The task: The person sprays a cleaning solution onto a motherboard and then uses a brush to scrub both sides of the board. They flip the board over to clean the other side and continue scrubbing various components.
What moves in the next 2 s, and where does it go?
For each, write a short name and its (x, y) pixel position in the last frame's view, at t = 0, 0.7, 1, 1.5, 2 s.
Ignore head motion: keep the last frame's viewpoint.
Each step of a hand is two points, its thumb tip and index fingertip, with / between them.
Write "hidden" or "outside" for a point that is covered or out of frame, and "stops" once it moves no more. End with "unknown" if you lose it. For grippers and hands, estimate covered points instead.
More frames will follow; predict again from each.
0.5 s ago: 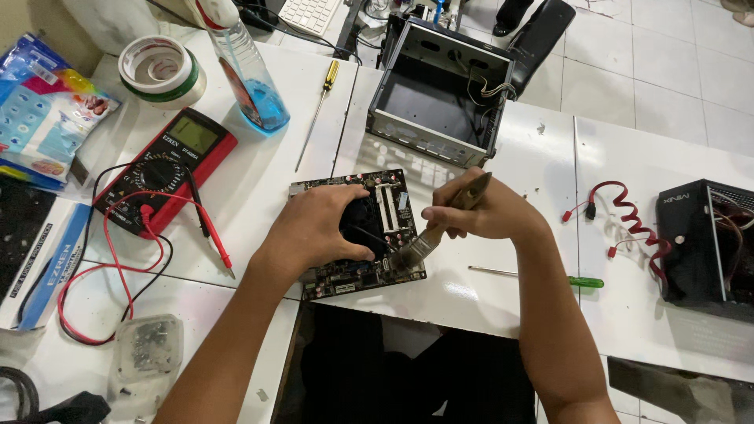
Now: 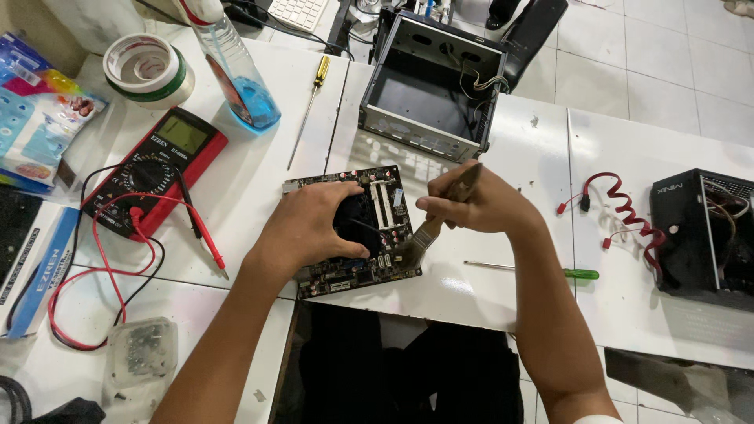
wooden-handled paintbrush: (438, 217) (431, 200) (431, 199) (417, 199) (419, 215)
left hand: (365, 255)/(361, 188) (371, 250)/(369, 227) (365, 248)/(352, 227) (359, 250)/(359, 201) (346, 272)/(358, 187)
right hand: (418, 207)/(431, 225) (410, 182)/(433, 211) (409, 178)/(431, 207) (386, 183)/(402, 215) (393, 208)/(405, 228)

